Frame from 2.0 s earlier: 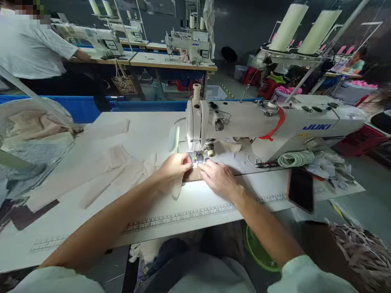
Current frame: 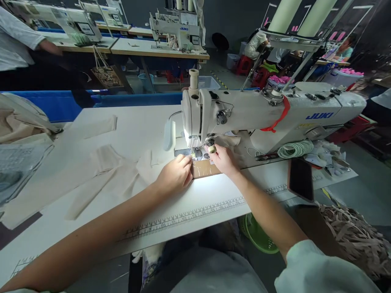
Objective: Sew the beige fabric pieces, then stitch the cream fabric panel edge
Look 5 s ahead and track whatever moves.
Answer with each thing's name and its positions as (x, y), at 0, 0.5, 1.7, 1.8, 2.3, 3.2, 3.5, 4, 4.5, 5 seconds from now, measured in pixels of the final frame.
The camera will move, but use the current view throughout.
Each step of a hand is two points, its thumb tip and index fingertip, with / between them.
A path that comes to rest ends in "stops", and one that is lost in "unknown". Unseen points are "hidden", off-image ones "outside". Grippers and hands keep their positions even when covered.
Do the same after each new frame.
sheer beige fabric piece: (131, 175) (131, 174) outside (154, 269) (171, 233) (156, 241) (166, 240) stops
small white fabric panel: hidden hidden hidden hidden hidden hidden (229, 157) (224, 159) (213, 158) (221, 157)
right hand: (207, 148)/(207, 156) (207, 148)/(209, 158) (179, 265)/(182, 266) (185, 238)/(185, 244) (195, 215)/(197, 217) (172, 238)/(164, 235) (195, 230)/(190, 230) (231, 153)/(226, 149) (230, 156)/(224, 153) (232, 155)/(228, 152)

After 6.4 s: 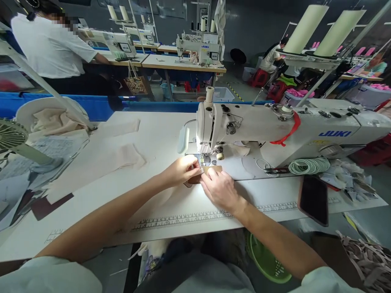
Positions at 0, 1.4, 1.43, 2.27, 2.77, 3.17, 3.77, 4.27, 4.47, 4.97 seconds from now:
small white fabric panel: (203, 171) (202, 172) (202, 172) (201, 172) (202, 171) (202, 170) (206, 164) stops
sheer beige fabric piece: (171, 189) (168, 192) (168, 193) (166, 196) (163, 201) (160, 206) (163, 197) (161, 196) (160, 194) (161, 192)
left hand: (201, 169)/(196, 172) (201, 170)/(197, 172) (201, 170)/(197, 172) (200, 170)/(198, 171) (198, 170)/(200, 173) (198, 181)/(202, 176) (200, 172)/(202, 168) (200, 173)/(200, 171) (200, 173)/(199, 172) (199, 169)/(199, 169)
right hand: (201, 181)/(205, 181) (210, 179)/(207, 179) (210, 179)/(207, 180) (210, 179)/(203, 173) (207, 180)/(203, 177) (208, 177)/(203, 174) (215, 167)/(209, 162) (213, 159)/(213, 164) (214, 155)/(216, 165) (214, 155)/(216, 164)

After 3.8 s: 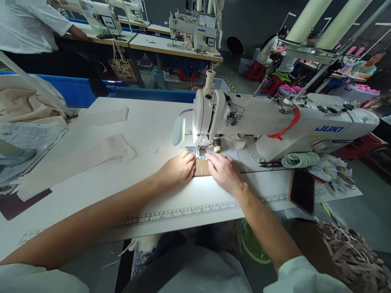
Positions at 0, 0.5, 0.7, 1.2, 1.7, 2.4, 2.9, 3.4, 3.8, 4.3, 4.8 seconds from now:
small white fabric panel: (201, 157) (203, 157) (203, 157) (204, 157) (189, 166) (188, 172) (192, 171) (191, 172) (189, 170) (193, 165) (195, 162)
sheer beige fabric piece: (156, 191) (154, 191) (153, 189) (154, 187) (151, 183) (131, 204) (121, 169) stops
sheer beige fabric piece: (86, 158) (86, 158) (86, 158) (86, 158) (86, 158) (86, 158) (85, 160) (78, 174) (131, 173) (166, 181) (166, 179)
left hand: (195, 166)/(197, 161) (195, 166)/(195, 164) (195, 166)/(194, 165) (194, 162)/(193, 163) (179, 156)/(174, 164) (153, 175)/(149, 181) (122, 145)/(120, 150) (77, 159)/(90, 152) (155, 159)/(151, 166) (191, 162)/(189, 164) (191, 161)/(187, 163)
right hand: (211, 161)/(204, 156) (209, 153)/(208, 157) (210, 148)/(211, 159) (210, 149)/(212, 157) (198, 164)/(199, 166) (195, 166)/(198, 173) (208, 164)/(207, 167) (205, 175)/(196, 177) (202, 176)/(191, 173) (201, 177)/(192, 172) (205, 168)/(199, 165)

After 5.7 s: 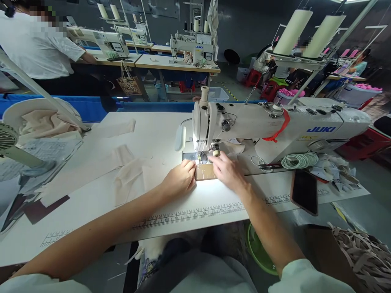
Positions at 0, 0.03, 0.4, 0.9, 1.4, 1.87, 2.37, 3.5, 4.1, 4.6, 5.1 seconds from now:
small white fabric panel: (203, 162) (204, 162) (205, 162) (205, 162) (206, 161) (202, 163) (183, 215) hidden hidden hidden hidden
sheer beige fabric piece: (129, 177) (129, 177) (129, 177) (129, 177) (129, 177) (129, 177) (123, 213) hidden hidden hidden hidden
sheer beige fabric piece: (156, 177) (156, 177) (156, 174) (156, 170) (156, 170) (160, 185) (150, 227) hidden hidden hidden hidden
small white fabric panel: hidden hidden hidden hidden hidden hidden (232, 165) (232, 165) (228, 161) (223, 162) (228, 164)
left hand: (193, 175)/(194, 172) (193, 175)/(194, 172) (196, 173)/(196, 171) (196, 173)/(195, 171) (196, 170)/(196, 168) (190, 160)/(193, 161) (150, 201)/(141, 209) (154, 256)/(163, 245) (225, 162)/(222, 157) (206, 168)/(203, 171) (156, 162)/(155, 160)
right hand: (215, 164)/(207, 161) (216, 163)/(209, 161) (218, 163)/(209, 160) (210, 154)/(211, 164) (212, 152)/(216, 165) (210, 162)/(207, 165) (178, 240)/(178, 239) (240, 161)/(237, 162) (234, 159)/(233, 160) (234, 161)/(232, 155) (245, 159)/(236, 160)

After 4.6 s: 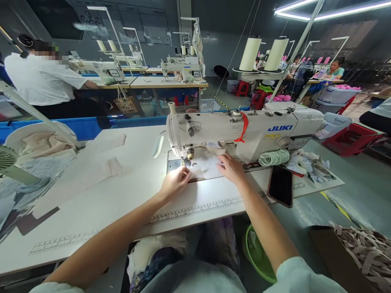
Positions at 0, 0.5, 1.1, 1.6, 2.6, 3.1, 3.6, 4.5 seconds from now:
small white fabric panel: (206, 166) (211, 168) (212, 168) (208, 168) (178, 176) (180, 173) (181, 170) (186, 167)
sheer beige fabric piece: (86, 179) (86, 179) (98, 182) (106, 187) (137, 207) (136, 207) (132, 209) (136, 203)
left hand: (189, 172)/(188, 176) (142, 171)/(142, 169) (125, 167)/(128, 167) (129, 168)/(125, 170) (177, 172)/(174, 175) (178, 173)/(175, 176) (176, 171)/(178, 175) (179, 174)/(183, 174)
right hand: (218, 164)/(216, 159) (227, 162)/(220, 163) (225, 160)/(218, 161) (219, 163)/(212, 164) (184, 181)/(183, 178) (187, 179)/(185, 177) (184, 180)/(184, 179) (195, 168)/(193, 170)

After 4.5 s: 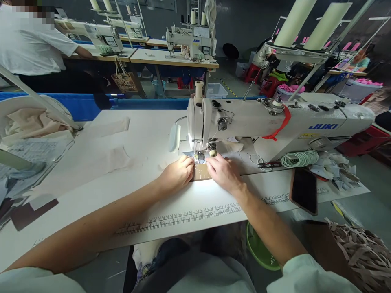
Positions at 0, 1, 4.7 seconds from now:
small white fabric panel: (200, 161) (202, 160) (195, 167)
sheer beige fabric piece: (147, 198) (148, 193) (124, 186)
right hand: (210, 162)/(206, 164) (209, 153)/(211, 162) (203, 175)/(196, 172)

